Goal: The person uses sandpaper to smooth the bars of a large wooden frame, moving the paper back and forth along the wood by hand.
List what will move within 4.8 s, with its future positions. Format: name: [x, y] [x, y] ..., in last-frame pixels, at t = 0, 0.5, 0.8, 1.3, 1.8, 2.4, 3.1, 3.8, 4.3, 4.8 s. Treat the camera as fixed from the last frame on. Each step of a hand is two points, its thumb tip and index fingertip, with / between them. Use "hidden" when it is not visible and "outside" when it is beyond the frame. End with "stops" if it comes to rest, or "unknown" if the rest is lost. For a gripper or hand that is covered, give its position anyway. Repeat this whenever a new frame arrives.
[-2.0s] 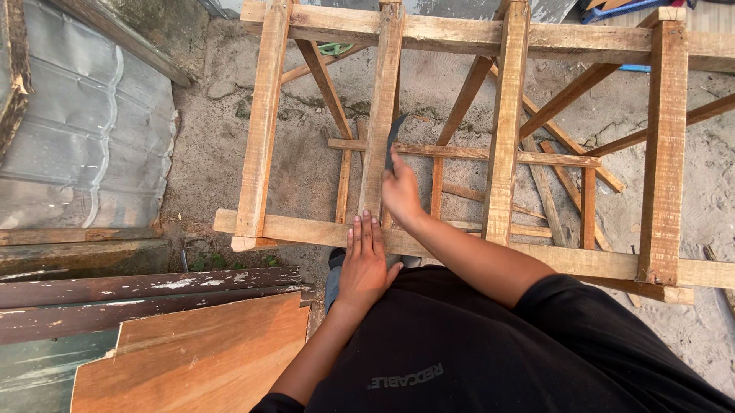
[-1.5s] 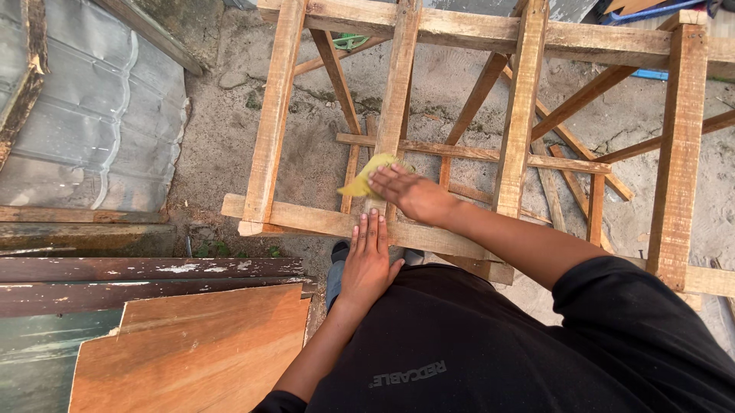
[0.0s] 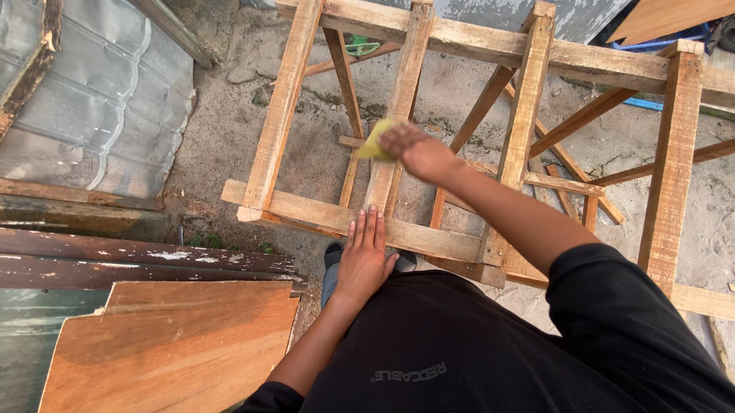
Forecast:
yellow-backed sandpaper sheet: [381, 140] [375, 165] [376, 178] [376, 200] [376, 210] [378, 197] [376, 224] [380, 173] [377, 186] [373, 194]
left hand: [398, 256]/[377, 214] [383, 248]/[369, 228] [382, 253]/[366, 233] [389, 257]/[344, 222] [390, 259]/[362, 226] [390, 255]/[372, 230] [387, 258]/[368, 235] [390, 257]/[379, 241] [389, 255]/[381, 243] [392, 259]/[386, 247]
right hand: [393, 156]/[373, 142] [391, 166]/[372, 159] [391, 169]/[372, 164] [399, 207]/[371, 205] [402, 222]/[374, 217] [400, 205]/[376, 203] [398, 214]/[376, 213] [394, 177]/[381, 175] [395, 181]/[387, 187] [386, 172]/[381, 177]

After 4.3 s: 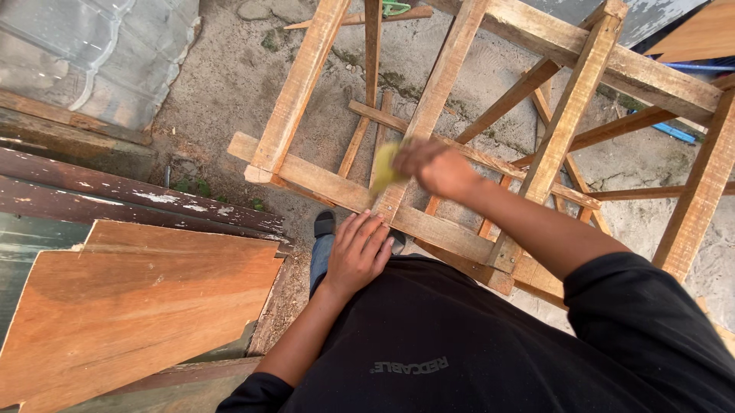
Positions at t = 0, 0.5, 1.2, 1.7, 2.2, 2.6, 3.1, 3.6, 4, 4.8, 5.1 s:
yellow-backed sandpaper sheet: [389, 164] [387, 173] [400, 145] [408, 152] [415, 117] [413, 164] [407, 171] [420, 133] [397, 179] [415, 141] [414, 143]
left hand: [391, 238]/[386, 224] [393, 243]/[390, 230] [391, 243]/[389, 228] [412, 227]/[402, 196] [411, 231]/[398, 196] [407, 245]/[393, 207] [395, 240]/[383, 208] [396, 237]/[385, 206] [392, 239]/[380, 215] [387, 241]/[367, 215] [387, 239]/[365, 211]
right hand: [409, 163]/[399, 168] [405, 153]/[398, 157] [408, 144]/[403, 144] [426, 134]/[409, 131] [422, 114]/[417, 114] [429, 145]/[414, 142] [417, 154]/[408, 150] [430, 139]/[417, 131] [410, 158]/[403, 154] [420, 138]/[407, 133] [422, 139]/[408, 137]

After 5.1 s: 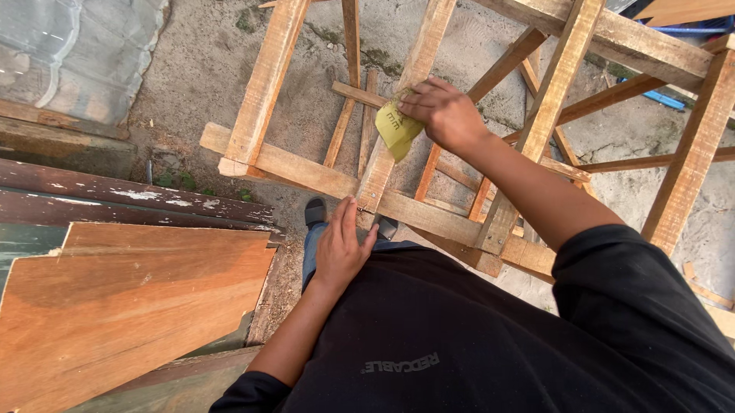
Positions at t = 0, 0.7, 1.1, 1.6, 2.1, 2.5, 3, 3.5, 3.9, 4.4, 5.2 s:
yellow-backed sandpaper sheet: [399, 125] [397, 121] [378, 180] [392, 153] [390, 174] [390, 160] [400, 164] [389, 199] [398, 163] [445, 133] [395, 144]
left hand: [376, 225]/[352, 199] [380, 225]/[355, 198] [375, 226]/[355, 195] [379, 223]/[364, 197] [378, 223]/[361, 192] [378, 221]/[356, 186] [378, 221]/[351, 184] [378, 221]/[352, 185] [384, 220]/[357, 182] [408, 223]/[376, 168] [372, 226]/[348, 187]
right hand: [407, 120]/[392, 119] [402, 122]/[393, 119] [396, 150]/[391, 152] [398, 155]/[382, 151] [401, 168]/[387, 160] [404, 159]/[387, 155] [399, 171]/[392, 166] [404, 173]/[392, 170] [407, 154]/[394, 155] [471, 127]/[446, 124] [399, 178]/[399, 162]

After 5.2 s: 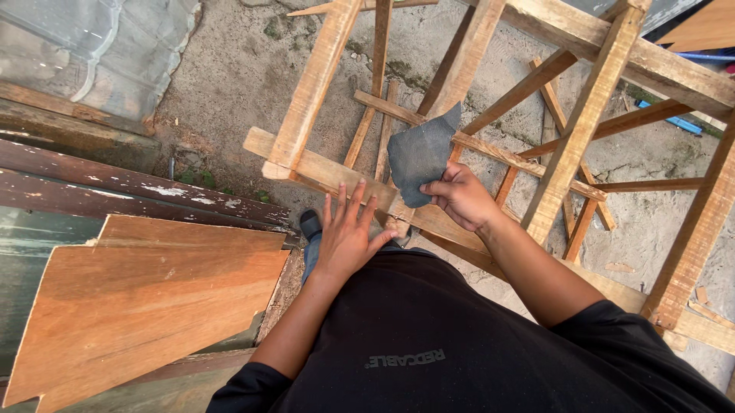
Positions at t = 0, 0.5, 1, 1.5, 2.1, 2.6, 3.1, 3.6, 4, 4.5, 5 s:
yellow-backed sandpaper sheet: [421, 155] [326, 175] [341, 164] [343, 144] [331, 137] [332, 123] [335, 125] [324, 150] [342, 110] [319, 142] [326, 126]
left hand: [395, 234]/[373, 194] [328, 213]/[317, 182] [314, 217]/[315, 187] [317, 216]/[319, 190] [317, 212]/[318, 190] [315, 208]/[315, 186] stops
right hand: [423, 188]/[424, 172] [345, 178]/[320, 160] [353, 162]/[332, 137] [359, 140]/[330, 124] [340, 133]/[321, 124] [342, 121]/[330, 120] [341, 124]/[315, 116] [336, 139]/[310, 135] [341, 112]/[326, 104] [329, 130]/[312, 127] [328, 111]/[317, 118]

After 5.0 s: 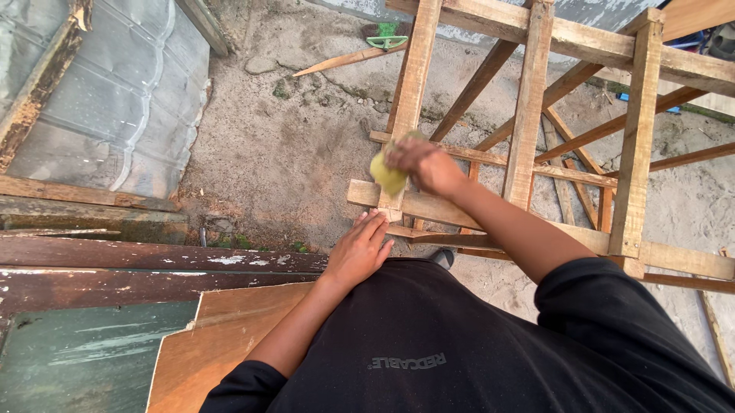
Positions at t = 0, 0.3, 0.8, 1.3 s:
right hand: [392, 152]/[382, 161] [394, 157]/[379, 157] [389, 148]/[381, 152] [402, 165]/[377, 165]

